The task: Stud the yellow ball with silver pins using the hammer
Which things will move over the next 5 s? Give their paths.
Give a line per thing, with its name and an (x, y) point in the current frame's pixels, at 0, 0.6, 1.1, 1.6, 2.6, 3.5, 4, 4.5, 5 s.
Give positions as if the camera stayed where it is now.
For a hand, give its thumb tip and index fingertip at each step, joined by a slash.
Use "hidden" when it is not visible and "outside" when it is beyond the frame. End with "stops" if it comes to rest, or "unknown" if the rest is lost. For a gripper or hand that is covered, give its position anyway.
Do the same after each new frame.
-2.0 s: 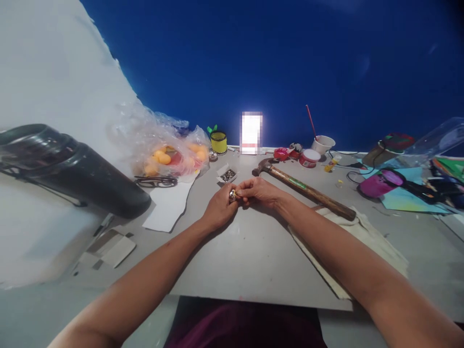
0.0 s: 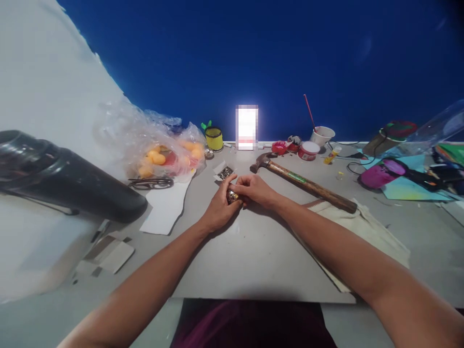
yellow ball studded with silver pins: (232, 195) hidden hidden hidden (203, 181) (215, 187) (220, 187) (224, 187) (226, 188)
left hand: (239, 201)/(237, 176) (208, 175)/(211, 176) unknown

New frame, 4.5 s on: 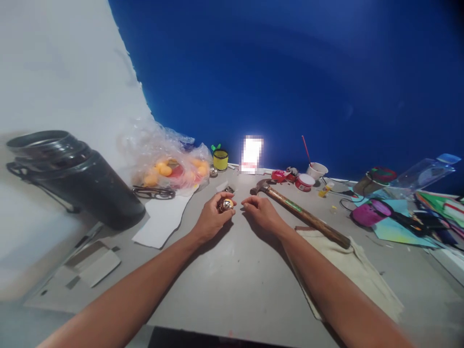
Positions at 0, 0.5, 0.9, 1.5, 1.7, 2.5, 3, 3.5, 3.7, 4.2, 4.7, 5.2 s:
yellow ball studded with silver pins: (226, 205) (227, 206) (228, 208) (229, 210) (230, 212) (231, 215) (231, 215) (231, 216) (231, 215) (230, 214) (231, 215) (234, 211)
left hand: (235, 212)/(233, 199) (236, 213)/(235, 200) (236, 216)/(234, 206) (234, 220)/(237, 209) (236, 221)/(237, 212) (236, 222)/(236, 218) (235, 222)/(235, 219) (234, 222)/(234, 220) (234, 221)/(234, 219) (235, 220)/(234, 218) (239, 219)/(236, 218) (237, 206)/(242, 203)
right hand: (245, 206)/(242, 209) (245, 201)/(244, 202) (244, 200)/(247, 205) (238, 211)/(240, 211) (236, 214)/(238, 213) (233, 218)/(237, 219) (233, 218)/(236, 221) (234, 218)/(235, 221) (234, 217)/(235, 220) (233, 216)/(233, 218) (232, 214)/(235, 217) (241, 201)/(243, 204)

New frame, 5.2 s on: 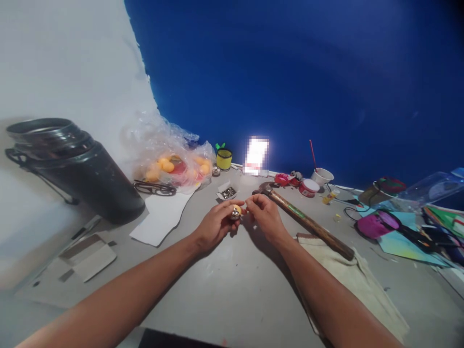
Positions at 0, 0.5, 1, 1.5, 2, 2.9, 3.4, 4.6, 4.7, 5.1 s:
yellow ball studded with silver pins: (236, 213) (238, 212) (235, 216) (234, 217) (236, 220) (235, 213) (226, 211) (230, 219) (228, 219) (225, 215)
left hand: (240, 209)/(244, 205) (238, 208)/(246, 197) (235, 207)/(244, 196) (235, 207)/(246, 195) (239, 213)/(248, 196) (234, 200)/(243, 198) (225, 196)/(233, 205) (234, 202)/(235, 209) (234, 200)/(236, 210) (227, 192)/(234, 203)
right hand: (244, 203)/(245, 207) (232, 220)/(230, 208) (232, 220)/(226, 213) (238, 212)/(228, 208) (240, 209)/(228, 210) (232, 222)/(227, 203) (235, 212)/(227, 203) (228, 219)/(229, 217) (226, 222)/(229, 218) (245, 202)/(244, 206)

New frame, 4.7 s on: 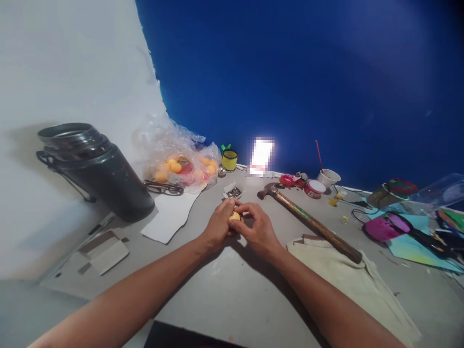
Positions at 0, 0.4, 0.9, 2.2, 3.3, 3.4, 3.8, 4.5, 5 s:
yellow ball studded with silver pins: (234, 218) (231, 214) (219, 202) (218, 201) (219, 201) (219, 202) (219, 203) (236, 205) (236, 209)
left hand: (240, 200)/(242, 209) (233, 192)/(239, 203) (223, 185)/(223, 198) (220, 183)/(222, 195) (216, 181)/(224, 197) (216, 181)/(224, 196) (216, 181)/(225, 197) (240, 199)/(242, 200) (247, 219)/(242, 208)
right hand: (232, 221)/(235, 217) (251, 202)/(249, 206) (238, 190)/(234, 190) (235, 190)/(230, 189) (231, 189)/(229, 187) (232, 189)/(230, 188) (232, 192)/(229, 190) (247, 206)/(246, 205) (246, 206)/(247, 208)

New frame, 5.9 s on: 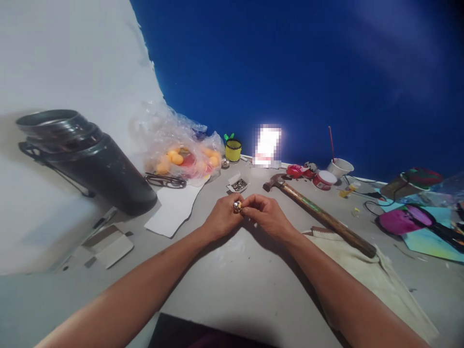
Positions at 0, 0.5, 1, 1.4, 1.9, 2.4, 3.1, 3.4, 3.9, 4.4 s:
yellow ball studded with silver pins: (238, 206) (238, 206) (239, 206) (238, 206) (240, 209) (240, 210) (240, 210) (240, 208) (242, 207) (216, 184)
left hand: (243, 213)/(242, 213) (243, 214)/(241, 213) (242, 212)/(242, 211) (243, 213)/(243, 212) (247, 215)/(244, 214) (247, 214)/(245, 212) (248, 216)/(245, 211) (248, 215)/(247, 208) (251, 219)/(250, 202) (232, 186)/(225, 185)
right hand: (242, 211)/(242, 211) (242, 211)/(243, 211) (244, 208)/(245, 210) (241, 209)/(243, 208) (244, 210)/(246, 212) (243, 210)/(247, 213) (241, 214)/(247, 213) (243, 211)/(250, 212) (245, 203)/(251, 211) (253, 195)/(259, 204)

